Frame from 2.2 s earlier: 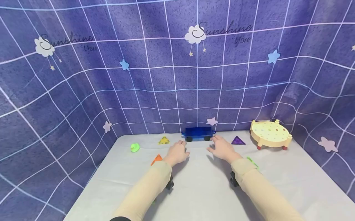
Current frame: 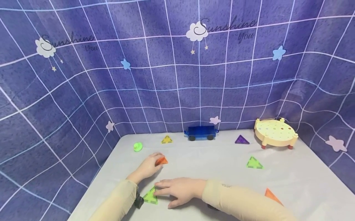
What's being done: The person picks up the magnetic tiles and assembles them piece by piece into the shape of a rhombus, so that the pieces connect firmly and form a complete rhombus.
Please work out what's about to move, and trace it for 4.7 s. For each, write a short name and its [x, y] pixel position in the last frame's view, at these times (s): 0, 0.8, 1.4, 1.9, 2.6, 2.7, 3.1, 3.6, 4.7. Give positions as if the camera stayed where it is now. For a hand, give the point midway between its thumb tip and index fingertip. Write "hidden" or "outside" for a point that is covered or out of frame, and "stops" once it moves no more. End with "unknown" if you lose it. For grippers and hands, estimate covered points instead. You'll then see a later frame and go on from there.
orange triangular magnetic tile: [162, 161] [166, 162] [178, 163] [188, 162] [190, 161] [189, 160] [192, 161] [194, 160] [196, 156]
green triangular magnetic tile: [151, 196] [166, 188] [192, 171] [204, 161] [204, 160] [203, 159] [203, 159] [203, 159] [201, 163]
left hand: [160, 161] [164, 162] [174, 164] [185, 164] [188, 161] [188, 162] [190, 162] [194, 160] [191, 152]
right hand: [157, 200] [172, 194] [195, 178] [205, 168] [201, 161] stops

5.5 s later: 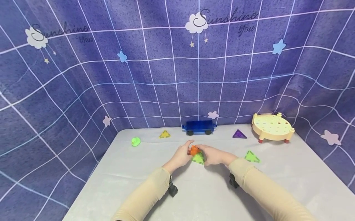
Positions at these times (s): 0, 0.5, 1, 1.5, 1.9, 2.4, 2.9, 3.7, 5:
yellow triangular magnetic tile: [165, 134] [165, 134] [168, 135] [167, 134] [167, 136] [170, 142] [177, 152] [181, 162] [187, 158]
left hand: [189, 148] [186, 150] [165, 135] [164, 136] [164, 139] [166, 147] [173, 157] [179, 162] [186, 157]

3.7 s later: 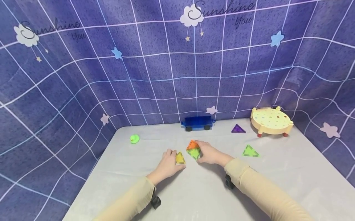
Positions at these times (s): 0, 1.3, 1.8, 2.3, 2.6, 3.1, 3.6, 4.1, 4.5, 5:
orange triangular magnetic tile: [192, 145] [193, 145] [193, 145] [193, 145] [193, 145] [194, 146] [194, 146] [194, 146] [192, 147] [181, 148]
green triangular magnetic tile: [194, 153] [194, 153] [194, 154] [195, 154] [195, 154] [195, 154] [195, 155] [196, 155] [193, 155] [183, 156]
yellow triangular magnetic tile: [180, 159] [185, 155] [187, 152] [187, 150] [188, 150] [189, 149] [189, 150] [190, 150] [187, 150] [177, 152]
left hand: [177, 158] [185, 154] [185, 151] [186, 150] [186, 150] [187, 150] [188, 151] [189, 151] [186, 152] [176, 153]
right hand: [192, 151] [191, 150] [192, 151] [191, 151] [191, 151] [191, 152] [191, 152] [191, 152] [193, 152] [199, 154]

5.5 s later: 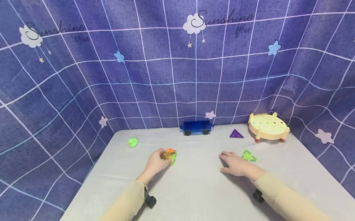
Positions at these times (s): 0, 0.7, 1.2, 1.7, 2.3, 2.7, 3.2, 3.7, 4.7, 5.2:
green triangular magnetic tile: [248, 157] [249, 156] [239, 157] [219, 160] [213, 161] [213, 163] [213, 163] [213, 163] [213, 163] [208, 166]
orange triangular magnetic tile: hidden [262, 193] [262, 193] [262, 193] [262, 193] [262, 193] [262, 193] [263, 191] [246, 176] [230, 169]
left hand: [165, 157] [162, 157] [162, 157] [162, 156] [157, 170] [176, 181] [196, 168] [204, 160] [208, 162] [202, 166]
right hand: [215, 163] [227, 163] [219, 166] [203, 173] [199, 173] [215, 168] [236, 179] [254, 192] [239, 179] [225, 170]

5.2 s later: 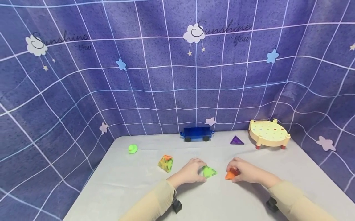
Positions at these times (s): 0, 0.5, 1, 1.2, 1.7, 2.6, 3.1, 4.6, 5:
green triangular magnetic tile: [209, 173] [209, 172] [210, 172] [209, 171] [211, 170] [211, 170] [211, 170] [204, 166] [204, 167]
orange triangular magnetic tile: [231, 176] [224, 167] [220, 161] [216, 160] [211, 162] [212, 161] [211, 159] [204, 158] [203, 158]
left hand: [203, 172] [202, 174] [203, 172] [202, 171] [202, 169] [204, 170] [205, 169] [200, 166] [199, 166]
right hand: [226, 177] [218, 170] [215, 163] [212, 161] [206, 158] [208, 160] [206, 158] [223, 149] [228, 144]

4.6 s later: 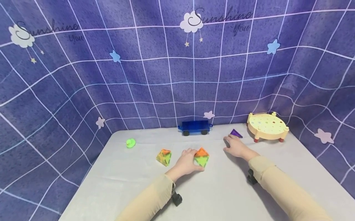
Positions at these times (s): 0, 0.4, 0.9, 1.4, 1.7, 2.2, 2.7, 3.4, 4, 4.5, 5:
purple triangular magnetic tile: [236, 134] [232, 134] [228, 140] [222, 146] [220, 149] [219, 150] [217, 151] [213, 152] [212, 153] stops
right hand: [221, 143] [226, 139] [223, 146] [220, 152] [219, 153] [216, 149] [211, 153] [208, 154] [208, 152] [205, 153] [204, 154]

